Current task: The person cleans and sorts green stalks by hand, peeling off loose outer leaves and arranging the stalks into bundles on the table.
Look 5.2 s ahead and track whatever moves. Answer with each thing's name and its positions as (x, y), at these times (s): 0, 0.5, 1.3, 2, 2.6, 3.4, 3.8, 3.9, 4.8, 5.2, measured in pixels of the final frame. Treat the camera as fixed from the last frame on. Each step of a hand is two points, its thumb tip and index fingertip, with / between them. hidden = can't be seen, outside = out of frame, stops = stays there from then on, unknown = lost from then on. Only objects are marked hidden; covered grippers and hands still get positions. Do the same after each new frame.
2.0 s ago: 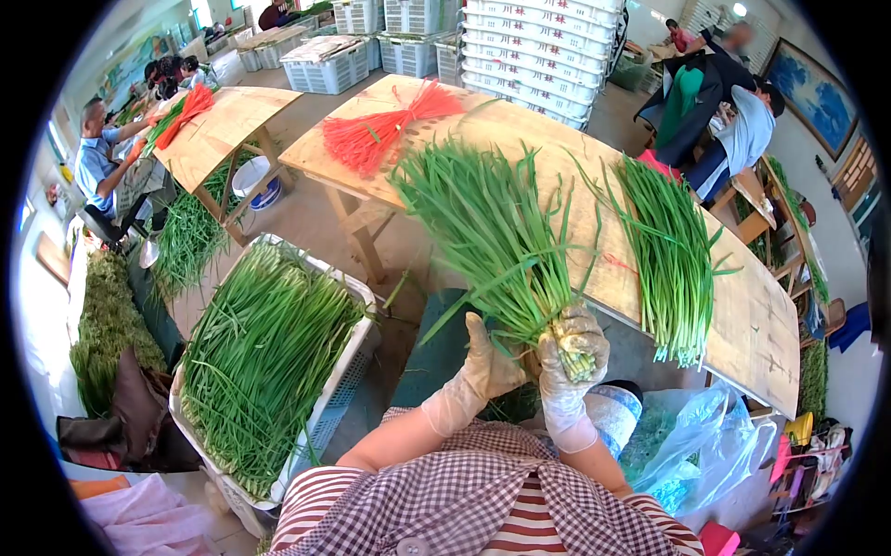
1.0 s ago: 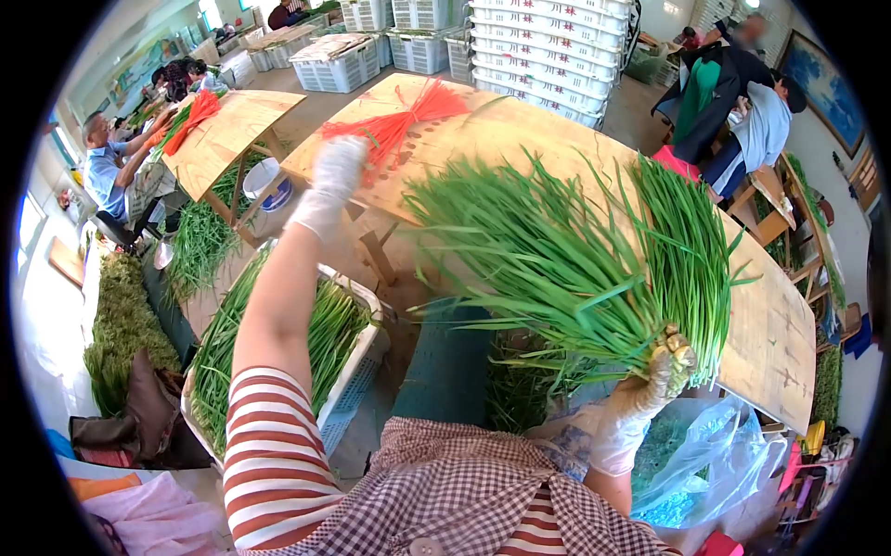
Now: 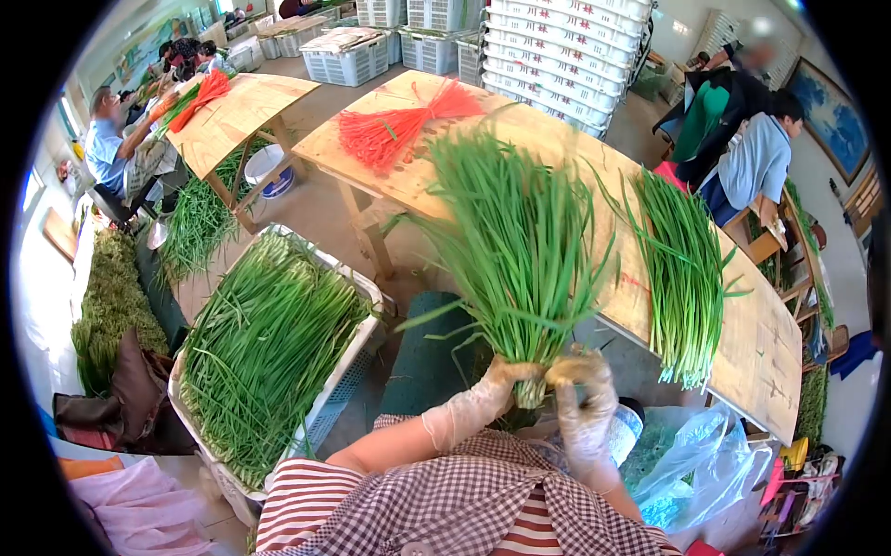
bunch of green stalks: (521, 264) (514, 246) (516, 252) (543, 242) (541, 250) (539, 239) (538, 238) (541, 237) (552, 220) (540, 215)
left hand: (543, 367)/(549, 343) (524, 376)/(528, 348) (507, 352)/(523, 342) (502, 343)/(515, 334) (522, 372)/(522, 347) (518, 361)/(519, 339) (514, 355)/(520, 341) (505, 349)/(515, 337) (514, 327)/(527, 317) (498, 321)/(514, 312)
right hand: (559, 378)/(564, 367) (450, 73)/(452, 68) (445, 154)/(452, 144) (539, 103)/(539, 81) (578, 185)/(570, 161) (506, 255)/(509, 235) (547, 224)/(546, 208) (556, 210)/(556, 195) (601, 45)/(607, 47) (595, 19)/(601, 21)

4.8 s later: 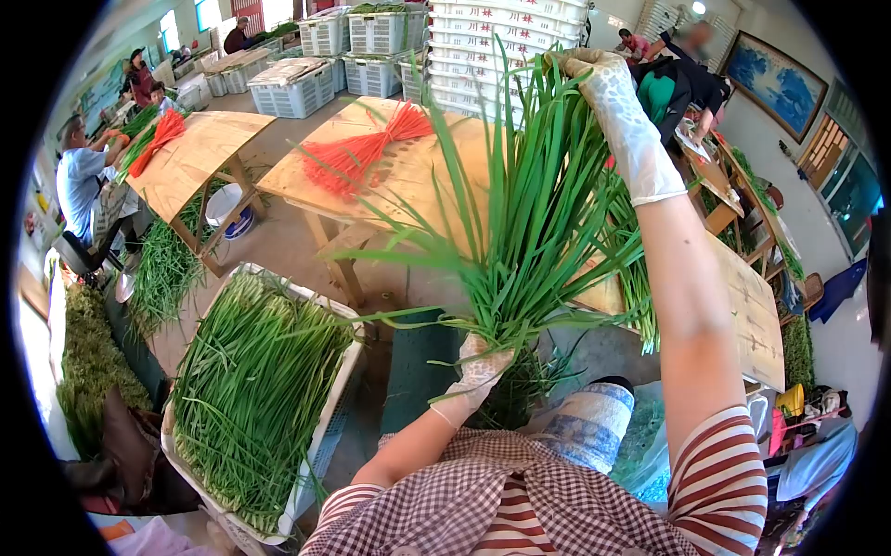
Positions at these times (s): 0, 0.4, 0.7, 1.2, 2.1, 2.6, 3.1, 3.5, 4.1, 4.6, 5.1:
bunch of green stalks: (521, 222) (509, 219) (500, 238) (495, 245) (486, 250) (483, 243) (481, 246) (473, 242) (483, 244) (492, 245) (480, 204)
left hand: (498, 328)/(508, 316) (482, 325)/(495, 315) (474, 339)/(487, 328) (487, 349)/(498, 336) (503, 371)/(505, 357) (522, 381)/(512, 353) (513, 374)/(509, 355) (512, 371)/(504, 360) (508, 373)/(505, 359) (529, 393)/(510, 363) (495, 194)/(499, 173)
right hand: (551, 58)/(556, 59) (545, 35)/(550, 37) outside unknown

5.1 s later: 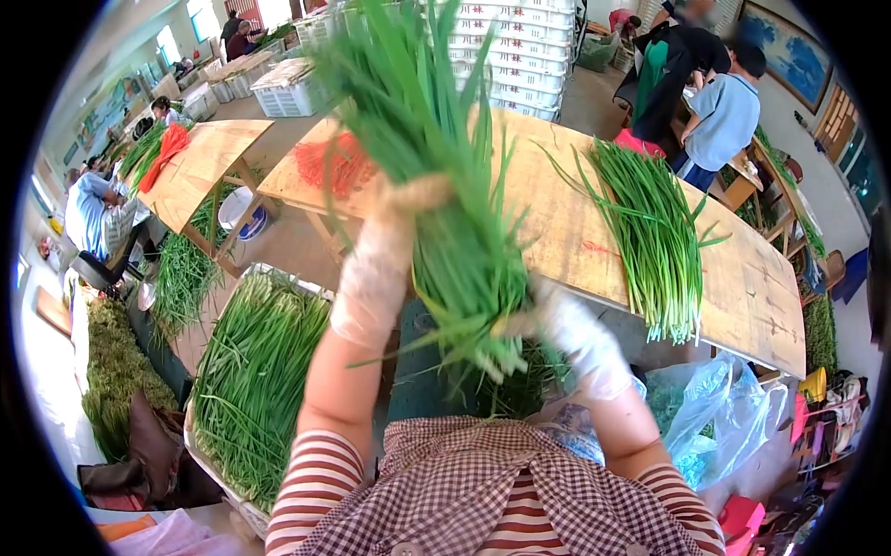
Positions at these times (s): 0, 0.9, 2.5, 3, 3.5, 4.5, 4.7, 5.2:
bunch of green stalks: (439, 195) (536, 74) (462, 364) (448, 343) (446, 336) (463, 319) (461, 321) (450, 316)
left hand: (445, 184)/(457, 160) (372, 28)/(349, 21) (401, 297)/(412, 284) (356, 291)/(359, 301) (354, 302)/(353, 298) (358, 272)/(378, 271) (356, 271)/(378, 268) (374, 278)/(376, 258)
right hand: (491, 333)/(495, 250) (507, 82)/(512, 64) (555, 401)/(547, 385) (651, 373)/(650, 375) (558, 350)/(558, 339) (533, 332)/(529, 325) (533, 336)/(529, 331) (520, 330)/(508, 318)

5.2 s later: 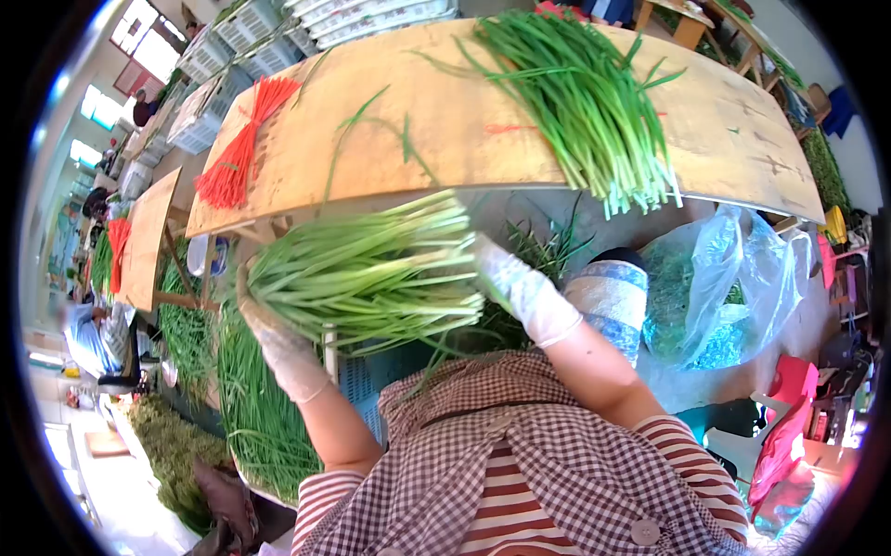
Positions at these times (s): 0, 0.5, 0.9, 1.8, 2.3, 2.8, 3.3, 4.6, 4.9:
bunch of green stalks: (355, 275) (325, 268) (353, 272) (322, 254) (311, 247) (322, 272) (321, 275) (314, 319) (319, 322)
left hand: (257, 277)/(260, 254) (256, 323)/(229, 299) (261, 298)/(241, 274) unknown
right hand: (437, 259)/(427, 248) (524, 261)/(523, 241) (407, 245)/(401, 222) (500, 257)/(474, 258) (487, 275)/(487, 240) (400, 334)/(388, 300) (419, 330)/(423, 306) (472, 241)/(470, 219) (432, 255)/(422, 240)

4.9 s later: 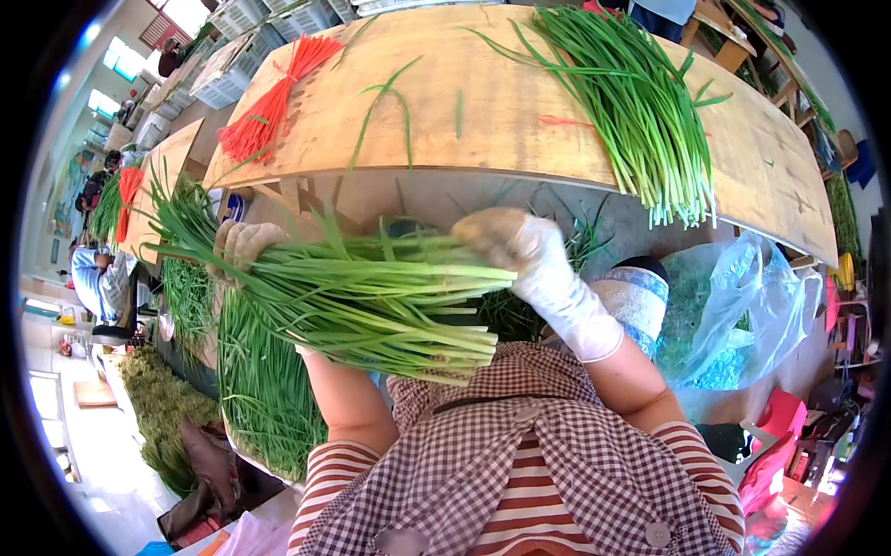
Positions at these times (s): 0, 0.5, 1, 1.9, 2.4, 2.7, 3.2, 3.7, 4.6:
bunch of green stalks: (348, 295) (346, 285) (323, 279) (321, 282) (348, 273) (325, 275) (344, 276) (357, 287) (361, 236)
left hand: (207, 250)/(220, 268) (210, 268)/(222, 260) (194, 294)/(207, 290) (193, 302)/(204, 287) (226, 245)/(236, 244) (198, 260)/(207, 266) (212, 260)/(217, 252) (237, 236)/(248, 226) (239, 232)/(250, 212)
right hand: (482, 238)/(473, 221) (453, 294)/(453, 274) (523, 270)/(520, 261) (521, 283)/(514, 267) (453, 268)/(445, 259) (552, 272)/(547, 267) (528, 224)/(517, 207) (463, 270)/(455, 237) (486, 270)/(483, 254)

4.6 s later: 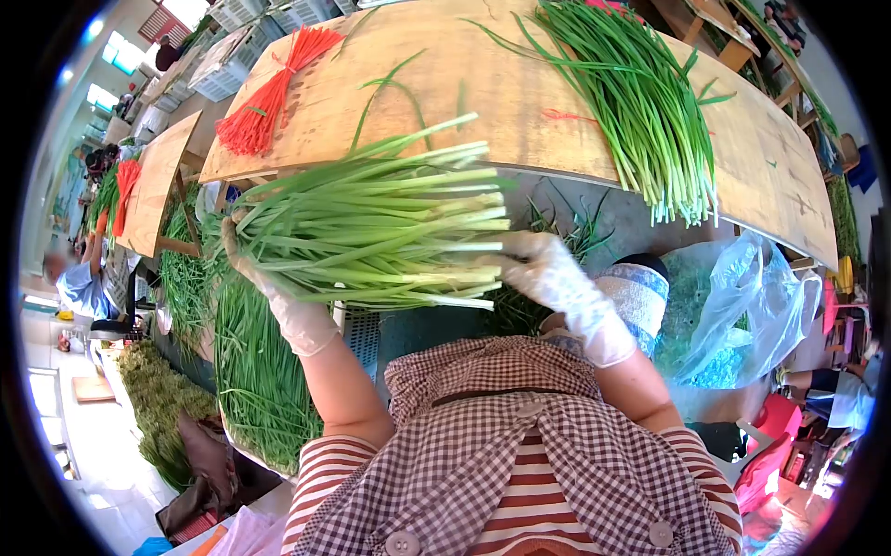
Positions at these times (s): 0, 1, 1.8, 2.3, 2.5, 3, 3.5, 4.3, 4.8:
bunch of green stalks: (359, 229) (359, 213) (361, 208) (357, 206) (359, 219) (363, 216) (345, 183) (319, 183) (363, 170)
left hand: (235, 225)/(247, 205) (249, 218)/(265, 200) (249, 222)/(264, 204) (246, 227)/(264, 195) (246, 225)/(267, 194) (259, 218)/(272, 193) (252, 214)/(264, 193) (231, 228)/(241, 210) (249, 198)/(264, 173)
right hand: (486, 266)/(483, 249) (464, 251)/(463, 239) (466, 222)/(449, 229) (449, 268)/(450, 252) (425, 301)/(422, 287) (518, 294)/(530, 289) (455, 251)/(443, 251) (572, 267)/(569, 258) (377, 288)/(379, 241)

